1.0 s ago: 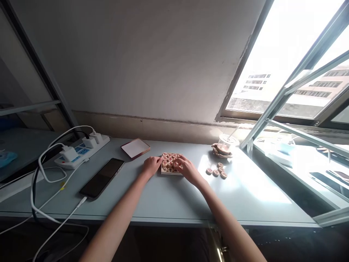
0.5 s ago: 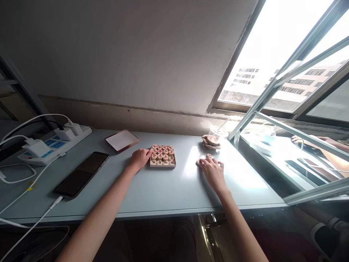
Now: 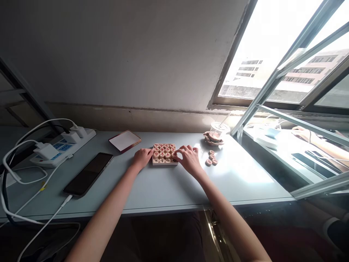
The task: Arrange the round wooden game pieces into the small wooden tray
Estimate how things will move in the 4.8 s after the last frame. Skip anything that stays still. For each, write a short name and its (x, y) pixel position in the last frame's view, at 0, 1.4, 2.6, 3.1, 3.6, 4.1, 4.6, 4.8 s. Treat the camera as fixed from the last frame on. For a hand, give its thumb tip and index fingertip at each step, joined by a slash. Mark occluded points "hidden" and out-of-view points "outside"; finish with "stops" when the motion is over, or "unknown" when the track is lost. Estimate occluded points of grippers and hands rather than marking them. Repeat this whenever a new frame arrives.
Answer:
round wooden game piece: (208, 162) (154, 157) hidden hidden hidden hidden hidden hidden
round wooden game piece: (214, 162) (214, 162) (201, 164) (165, 159) stops
round wooden game piece: (212, 157) (212, 157) (212, 157) (212, 157) (207, 159) (173, 160) (173, 160) hidden
left hand: (153, 149)/(151, 157) (152, 152)/(150, 162) (157, 158)/(149, 163) (157, 158)/(150, 163) (157, 156)/(148, 162) (158, 159)/(149, 163) (158, 158)/(149, 163) (147, 146)/(147, 151)
right hand: (173, 154)/(175, 153) (156, 158)/(152, 157) (199, 162)/(202, 163) (164, 159)/(164, 158) (206, 159)/(207, 159) (167, 160)/(168, 160) (185, 155)/(184, 154) (210, 161)/(210, 157)

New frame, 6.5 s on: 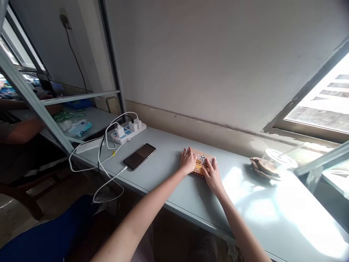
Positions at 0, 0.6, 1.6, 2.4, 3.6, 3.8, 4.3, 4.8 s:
left hand: (197, 156)/(191, 147) (186, 152)/(182, 144) (134, 168)/(124, 151) (133, 169)/(125, 155) (135, 168)/(125, 155) (135, 167)/(125, 155) (136, 167)/(125, 155) (140, 164)/(131, 149)
right hand: (202, 166)/(205, 158) (200, 164)/(203, 156) (136, 164)/(134, 157) (136, 164)/(133, 160) (138, 163)/(135, 158) (140, 161)/(138, 156) (146, 156)/(146, 151) (148, 155)/(146, 151)

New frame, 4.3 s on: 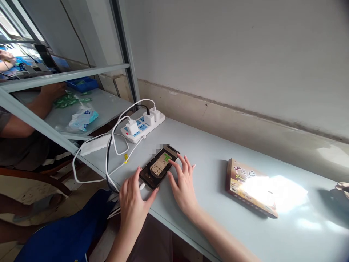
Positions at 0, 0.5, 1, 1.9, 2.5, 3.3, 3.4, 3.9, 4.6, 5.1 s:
left hand: (155, 186)/(140, 168) (161, 180)/(148, 159) (170, 164)/(160, 147) (171, 165)/(163, 157) (171, 166)/(164, 158) (171, 165)/(164, 158) (170, 165)/(164, 158) (171, 166)/(164, 158) (171, 165)/(163, 158) (164, 168)/(152, 154)
right hand: (170, 172)/(169, 161) (174, 172)/(170, 163) (181, 172)/(175, 165) (184, 172)/(177, 166) (187, 177)/(178, 165) (187, 177)/(176, 167) (186, 177)/(176, 167) (186, 176)/(176, 167) (186, 174)/(175, 166) (177, 169)/(172, 163)

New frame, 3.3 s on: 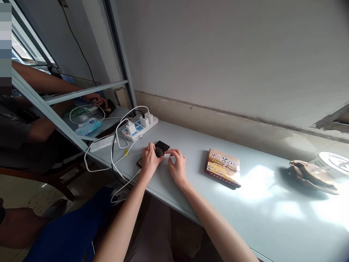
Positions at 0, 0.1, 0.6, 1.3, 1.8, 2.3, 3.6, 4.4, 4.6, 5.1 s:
black smartphone with patterned case: (154, 154) (154, 154) (154, 155) (154, 155) (154, 155) (153, 157) (154, 144) stops
printed cardboard box lid: (224, 167) (224, 167) (224, 167) (224, 167) (224, 167) (224, 167) (247, 157) (194, 139) stops
small square wooden tray: hidden hidden hidden hidden hidden hidden (245, 184) (226, 168) (223, 173) (224, 173)
round wooden game piece: hidden hidden hidden hidden hidden hidden hidden (238, 161) (235, 166) (248, 163)
left hand: (162, 155)/(156, 149) (162, 155)/(156, 149) (162, 155)/(156, 149) (163, 155)/(156, 149) (156, 155)/(147, 146) (150, 170)/(141, 156) (244, 158)/(238, 136) (218, 150)/(221, 149) (211, 150)/(215, 150) (212, 154)/(217, 156)
right hand: (173, 160)/(165, 153) (173, 160)/(165, 153) (172, 160)/(165, 154) (172, 158)/(164, 153) (166, 156)/(162, 152) (166, 154)/(168, 147) (278, 171)/(291, 154) (242, 161)/(236, 156) (238, 166)/(233, 160) (248, 164)/(248, 161)

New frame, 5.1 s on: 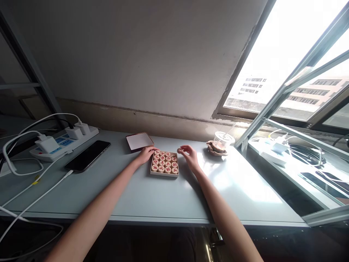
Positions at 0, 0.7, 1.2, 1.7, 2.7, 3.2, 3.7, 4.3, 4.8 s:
round wooden game piece: (180, 150) hidden hidden (186, 152) (186, 152) hidden hidden hidden hidden
round wooden game piece: (174, 159) (177, 159) (182, 157) (186, 156) (186, 156) hidden hidden hidden hidden
round wooden game piece: (174, 164) (174, 164) (175, 163) (186, 162) (187, 159) hidden hidden hidden hidden
round wooden game piece: (175, 170) (175, 170) (175, 170) (175, 170) (189, 163) hidden hidden hidden hidden
round wooden game piece: hidden hidden hidden hidden (168, 155) (170, 154) (182, 152) hidden hidden
round wooden game piece: hidden hidden hidden hidden hidden hidden hidden (170, 155) (181, 153)
right hand: (179, 150)/(180, 149) (177, 158)/(178, 156) (175, 163)/(174, 161) (185, 162)/(189, 161) (187, 163)/(192, 164) (170, 157)/(169, 154) (179, 153)/(180, 147) (176, 157)/(171, 150) (180, 154)/(182, 153)

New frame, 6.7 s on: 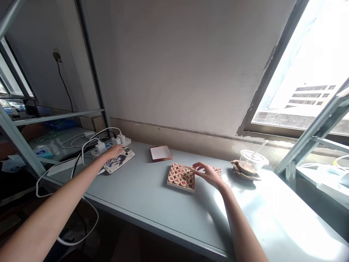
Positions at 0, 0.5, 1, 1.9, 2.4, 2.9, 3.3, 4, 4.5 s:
black smartphone with patterned case: (119, 160) (120, 159) (120, 160) (118, 161) (114, 158) (124, 159) (112, 145) (127, 172) (129, 185)
white charging cable: (90, 204) (90, 204) (90, 204) (90, 204) (90, 204) (104, 198) (111, 203) (79, 168) (79, 168)
round wooden game piece: (193, 170) (203, 170) (210, 176) (211, 179) stops
left hand: (127, 148)/(125, 146) (131, 156)/(130, 150) (132, 156)/(130, 150) (124, 163)/(119, 155) (118, 153)/(119, 153) (123, 154)/(135, 156) (102, 141)/(118, 137) (126, 166)/(138, 177) (125, 177)/(136, 194)
right hand: (193, 170)/(192, 168) (202, 172)/(205, 171) (209, 177)/(209, 175) unknown

